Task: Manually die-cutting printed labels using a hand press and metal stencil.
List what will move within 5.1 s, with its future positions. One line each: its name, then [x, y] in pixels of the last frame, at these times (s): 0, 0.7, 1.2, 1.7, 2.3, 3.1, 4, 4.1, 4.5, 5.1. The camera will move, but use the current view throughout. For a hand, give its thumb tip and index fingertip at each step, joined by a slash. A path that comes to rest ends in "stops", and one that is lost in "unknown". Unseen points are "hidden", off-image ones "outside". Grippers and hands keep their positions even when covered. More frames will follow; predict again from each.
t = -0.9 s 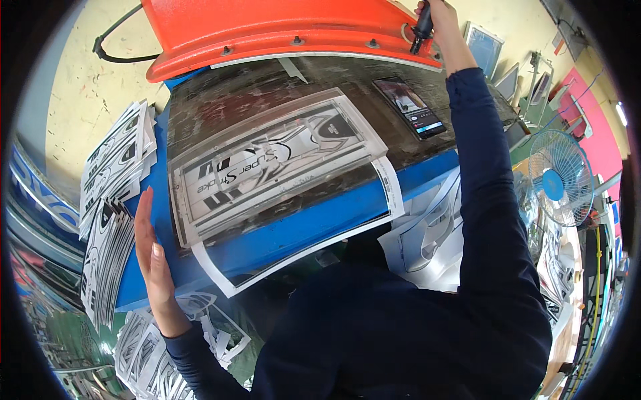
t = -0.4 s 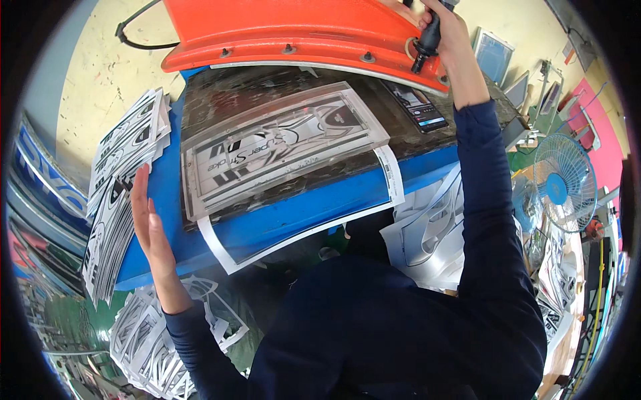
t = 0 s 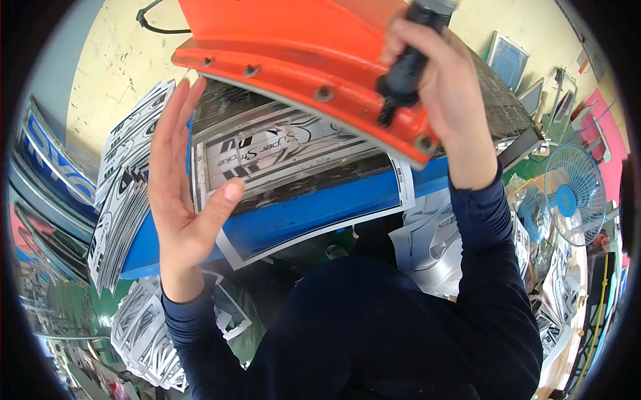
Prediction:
orange swing-arm press head: [306, 50] [275, 119] [256, 133] [259, 136] [344, 104] [311, 24] [300, 24] stops
metal cutting die stencil: [285, 148] [285, 148] [285, 148] [285, 148] [285, 148] [285, 148] [285, 148] [288, 146] [276, 140] [320, 56]
left hand: [246, 187]/[183, 86] [73, 192]/[35, 175] [63, 204]/[43, 207] [64, 204]/[40, 205] [215, 214]/[145, 150] [215, 221]/[171, 163] [213, 227]/[179, 165] [214, 225]/[180, 164] [221, 223]/[180, 165] [210, 206]/[174, 149]
right hand: [410, 27]/[390, 17] [418, 9]/outside [389, 33]/outside [393, 29]/outside [463, 6]/outside outside/[452, 0] [312, 183]/[313, 145] [307, 186]/[317, 146] [306, 169]/[314, 128] [357, 122]/[352, 94]

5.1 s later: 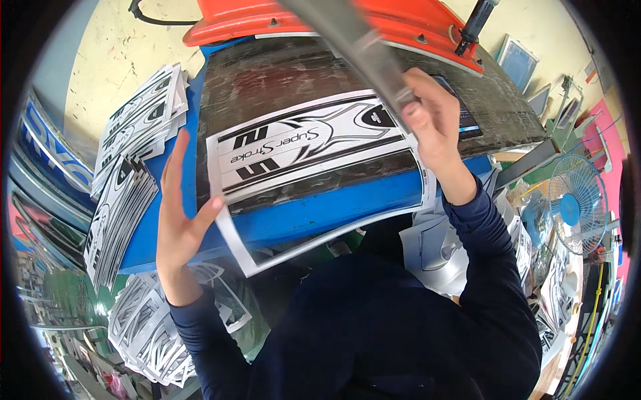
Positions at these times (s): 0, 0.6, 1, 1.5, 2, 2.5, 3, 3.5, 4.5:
metal cutting die stencil: [356, 45] [411, 59] [411, 62] [412, 64] [385, 31] [421, 34] [428, 14] [433, 34] outside
printed SuperStroke label: [306, 139] [326, 131] [339, 123] [314, 90] [57, 212] [113, 208] [102, 215] [102, 215] hidden
white paper sheet border offcut: [316, 175] [316, 175] [316, 175] [316, 175] [316, 175] [316, 175] [316, 175] [163, 304] hidden
left hand: [221, 200]/[182, 137] [324, 163]/[315, 122] [319, 144]/[324, 134] [272, 130]/[271, 130] [48, 252]/[42, 250] [113, 235]/[108, 226] [213, 213]/[192, 171] [94, 342]/[96, 332] [141, 103]/[139, 102]
right hand: [390, 119]/[381, 89] [449, 86]/[406, 73] [451, 85]/[405, 73] [453, 88]/[406, 73] [418, 92]/[400, 76] [465, 98]/[421, 79] [471, 92]/[434, 69] [487, 108]/[444, 79] [410, 100]/[405, 76]

